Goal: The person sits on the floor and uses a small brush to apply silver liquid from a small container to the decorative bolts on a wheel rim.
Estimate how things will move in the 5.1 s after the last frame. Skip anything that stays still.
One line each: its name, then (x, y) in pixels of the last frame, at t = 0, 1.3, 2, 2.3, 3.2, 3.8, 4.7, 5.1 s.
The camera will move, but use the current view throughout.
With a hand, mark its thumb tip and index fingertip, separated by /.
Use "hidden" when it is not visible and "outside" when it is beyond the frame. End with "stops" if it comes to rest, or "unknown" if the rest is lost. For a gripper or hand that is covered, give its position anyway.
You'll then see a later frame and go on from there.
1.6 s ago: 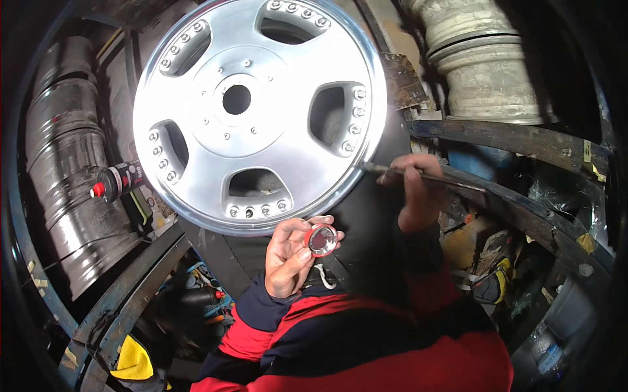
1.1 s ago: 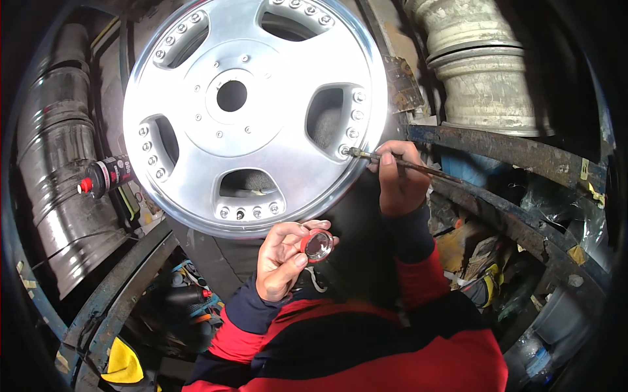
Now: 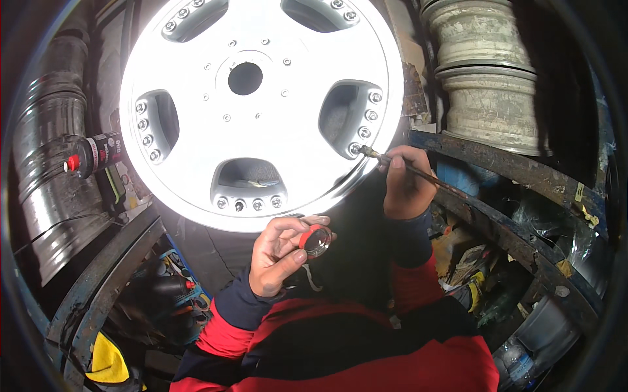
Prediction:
small thin paintbrush: (413, 171) (431, 189) (410, 222) (443, 171) (417, 147) (425, 152) stops
small red cap of silver liquid: (315, 240) (313, 221) (326, 207) (330, 212) (320, 211) stops
left hand: (304, 256)/(306, 228) (302, 235)/(302, 201) (320, 227)/(313, 192) (321, 229)/(317, 198) (311, 231)/(313, 198) stops
right hand: (395, 157)/(393, 154) (419, 178)/(409, 171) (395, 216)/(390, 207) (439, 163)/(427, 159) (413, 134)/(406, 136) (410, 138)/(406, 139) stops

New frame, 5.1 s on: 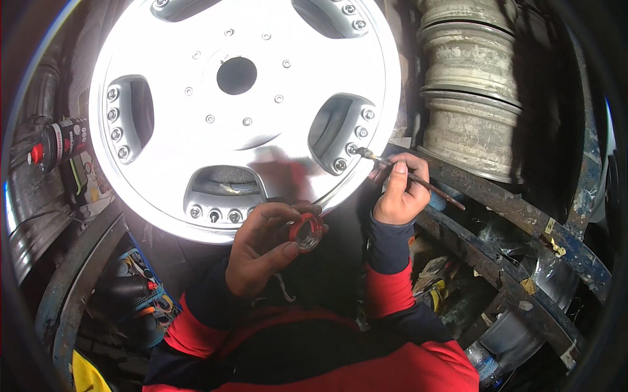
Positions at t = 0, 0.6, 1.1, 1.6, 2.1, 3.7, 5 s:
small thin paintbrush: (409, 177) (408, 181) (410, 178) (404, 226) (385, 246) (409, 161) (419, 201)
small red cap of silver liquid: (306, 231) (308, 232) (308, 232) (308, 218) (305, 219) (301, 233) (304, 216)
left hand: (295, 250)/(298, 216) (298, 250)/(299, 216) (298, 248)/(299, 216) (300, 236)/(297, 199) (301, 240)/(296, 203) (290, 252)/(294, 215) (295, 234)/(292, 198)
right hand: (400, 162)/(393, 160) (399, 166)/(392, 165) (401, 163)/(394, 161) (410, 224)/(398, 214) (367, 237)/(366, 229) (392, 146)/(391, 144) (418, 193)/(405, 186)

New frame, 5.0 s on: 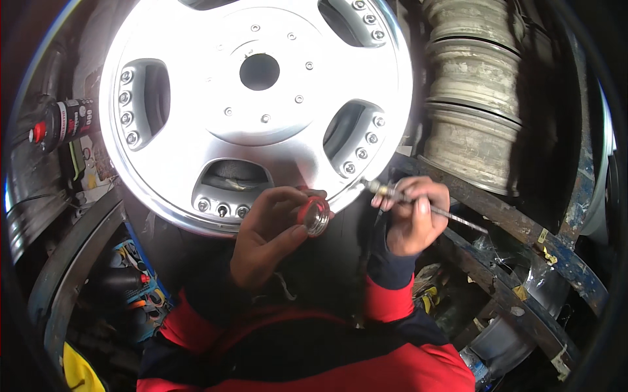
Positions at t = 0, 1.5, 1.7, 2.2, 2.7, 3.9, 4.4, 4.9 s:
small thin paintbrush: (424, 206) (420, 167) (421, 168) (420, 171) (420, 171) (421, 170) (433, 186) (438, 218)
small red cap of silver liquid: (314, 216) (306, 219) (306, 219) (306, 220) (307, 221) (308, 218) (313, 209) (367, 177)
left hand: (305, 232)/(302, 197) (296, 237)/(296, 202) (297, 238)/(295, 201) (296, 239)/(294, 199) (296, 239)/(294, 201) (297, 237)/(295, 200) (304, 224)/(299, 188) (359, 195)/(345, 144)
right hand: (423, 198)/(411, 191) (419, 153)/(409, 152) (418, 155)/(409, 153) (417, 157)/(407, 155) (416, 156)/(407, 154) (417, 157)/(407, 154) (431, 176)/(423, 170) (419, 205)/(422, 194)

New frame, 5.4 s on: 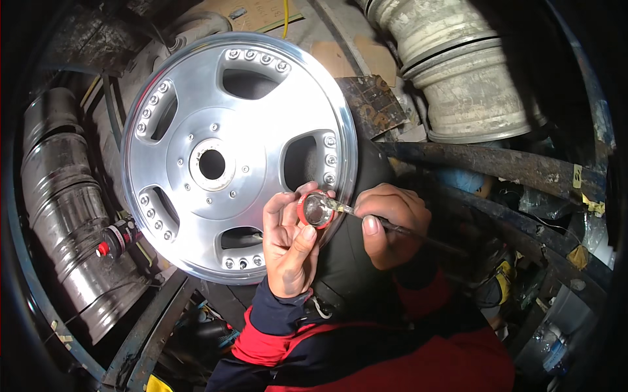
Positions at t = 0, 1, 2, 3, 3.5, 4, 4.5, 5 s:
small thin paintbrush: (397, 228) (379, 154) (379, 148) (396, 156) (381, 221) (402, 169) (388, 152) (389, 154)
small red cap of silver liquid: (317, 210) (290, 211) (288, 214) (292, 209) (296, 210) (290, 211) stops
left hand: (313, 230)/(290, 189) (281, 229)/(266, 193) (282, 233)/(268, 198) (284, 226)/(273, 193) (293, 228)/(276, 194) (285, 228)/(268, 193) stops
right hand: (370, 216)/(365, 206) (355, 142)/(354, 139) (362, 139)/(362, 137) (371, 146)/(370, 143) (348, 213)/(342, 203) (382, 156)/(376, 151) (365, 141)/(362, 140) (367, 142)/(364, 143)

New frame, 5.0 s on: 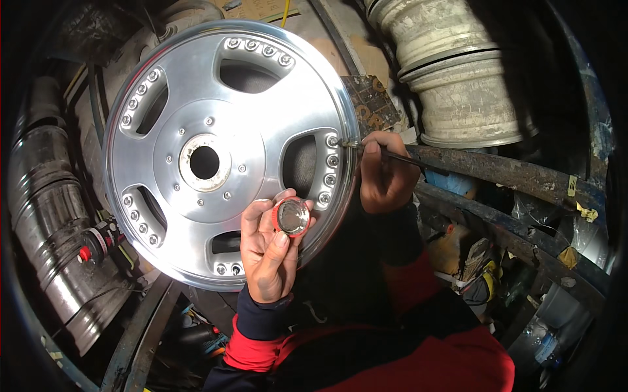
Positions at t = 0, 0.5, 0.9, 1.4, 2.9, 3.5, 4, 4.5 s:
right hand: (371, 145)/(367, 145) (368, 146)/(367, 144) (368, 149)/(368, 147) (368, 148)/(368, 145) (385, 149)/(377, 148) (371, 144)/(366, 144) stops

